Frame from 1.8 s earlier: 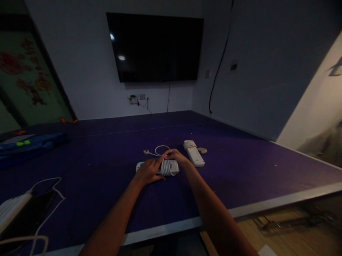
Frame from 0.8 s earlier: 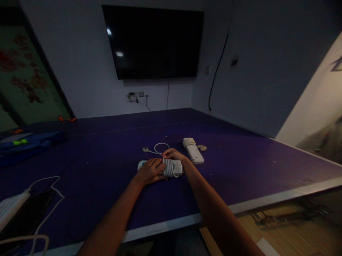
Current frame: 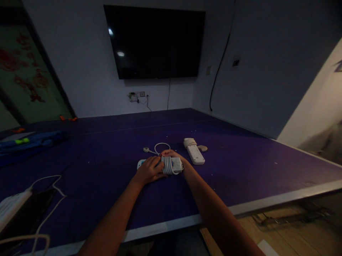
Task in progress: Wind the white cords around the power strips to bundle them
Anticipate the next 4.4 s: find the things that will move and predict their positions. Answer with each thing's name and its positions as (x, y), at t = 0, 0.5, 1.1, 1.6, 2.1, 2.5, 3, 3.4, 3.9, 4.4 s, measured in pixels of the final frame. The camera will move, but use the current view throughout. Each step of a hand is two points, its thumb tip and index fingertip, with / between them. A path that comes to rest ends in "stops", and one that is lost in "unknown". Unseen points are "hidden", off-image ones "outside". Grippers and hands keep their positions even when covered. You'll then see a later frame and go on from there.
white power strip with blue sockets and white cord: (161, 166) (158, 163) (154, 152) (153, 149) (156, 152) (154, 154) stops
left hand: (167, 177)/(164, 165) (164, 171)/(160, 159) (159, 159)/(149, 147) (153, 156)/(144, 144) (150, 150)/(152, 152) (150, 152)/(152, 161) stops

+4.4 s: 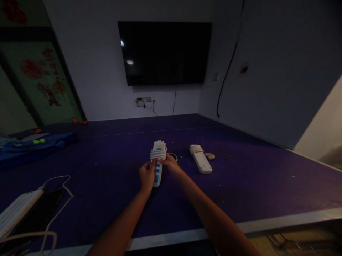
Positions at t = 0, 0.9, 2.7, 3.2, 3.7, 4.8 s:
white power strip with blue sockets and white cord: (158, 161) (158, 161) (154, 160) (151, 159) (152, 159) (145, 157)
left hand: (156, 159)/(157, 167) (156, 159)/(157, 167) (149, 156)/(153, 160) (144, 153)/(153, 162) unknown
right hand: (158, 160)/(156, 155) (158, 161)/(156, 156) (158, 160)/(154, 158) (161, 155)/(161, 160) stops

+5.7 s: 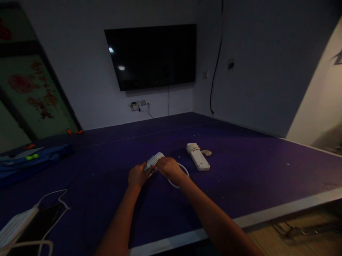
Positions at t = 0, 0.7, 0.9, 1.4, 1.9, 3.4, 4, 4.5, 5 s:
white power strip with blue sockets and white cord: (151, 164) (152, 168) (152, 169) (147, 163) (135, 159) (173, 191) (167, 171) (161, 166) (160, 165)
left hand: (153, 167)/(147, 169) (154, 169)/(151, 169) (159, 177)/(152, 169) (151, 167)/(143, 166) (138, 162)/(130, 164) (177, 204)/(168, 188) (170, 184)/(161, 167) (165, 177)/(153, 162) (163, 175)/(153, 161)
right hand: (156, 170)/(158, 169) (157, 171)/(155, 165) (158, 171)/(157, 165) (161, 163)/(157, 156) (163, 154)/(162, 154) (169, 153)/(168, 154) (169, 153)/(169, 155) (167, 160)/(169, 162) (169, 160)/(167, 161)

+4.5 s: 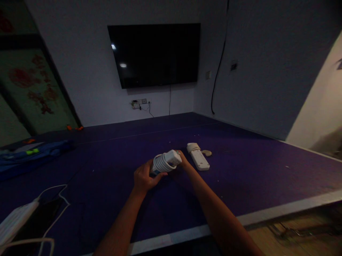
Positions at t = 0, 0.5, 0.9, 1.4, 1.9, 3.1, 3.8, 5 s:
white power strip with blue sockets and white cord: (161, 164) (161, 163) (144, 157) (141, 158) (144, 159) (148, 156) (142, 155) (145, 157)
left hand: (165, 174)/(154, 160) (164, 173)/(154, 159) (145, 157)/(138, 155) (140, 155)/(139, 158) (143, 156)/(142, 158) (147, 159)/(139, 152) (142, 157)/(133, 153) (147, 162)/(137, 154)
right hand: (168, 158)/(170, 160) (169, 159)/(167, 160) (160, 158)/(162, 161) (157, 158)/(159, 158) (155, 159)/(157, 159) (157, 161)/(158, 164) (152, 169)/(149, 166) (153, 168)/(152, 168)

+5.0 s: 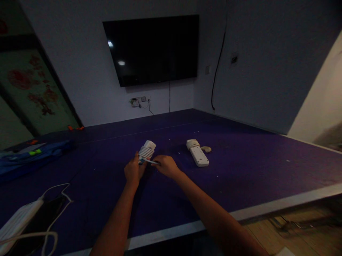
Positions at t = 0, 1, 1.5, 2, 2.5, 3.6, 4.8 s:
white power strip with blue sockets and white cord: (144, 155) (166, 178) (166, 171) (161, 164) (157, 157) (148, 156) (143, 155)
left hand: (147, 160)/(137, 152) (167, 184)/(165, 171) (168, 181)/(164, 164) (164, 175)/(153, 159) (159, 166)/(149, 156) (146, 155)/(144, 158) (146, 157)/(138, 157)
right hand: (152, 166)/(151, 165) (165, 153)/(164, 154) (163, 154)/(163, 157) unknown

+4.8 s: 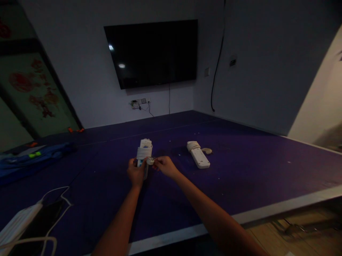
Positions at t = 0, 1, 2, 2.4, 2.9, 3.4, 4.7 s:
white power strip with blue sockets and white cord: (143, 157) (152, 154) (143, 155) (149, 153) (161, 147) (213, 134) (215, 145)
left hand: (147, 159)/(139, 159) (151, 164)/(147, 156) (138, 158)/(141, 159) (147, 159)/(145, 157) (161, 164)/(156, 153) (164, 167)/(165, 161) (167, 170)/(168, 168)
right hand: (152, 161)/(152, 168) (150, 162)/(153, 168) (148, 171)/(145, 157) (152, 175)/(149, 154) (163, 160)/(165, 144) (211, 145)/(214, 134) (215, 146)/(219, 142)

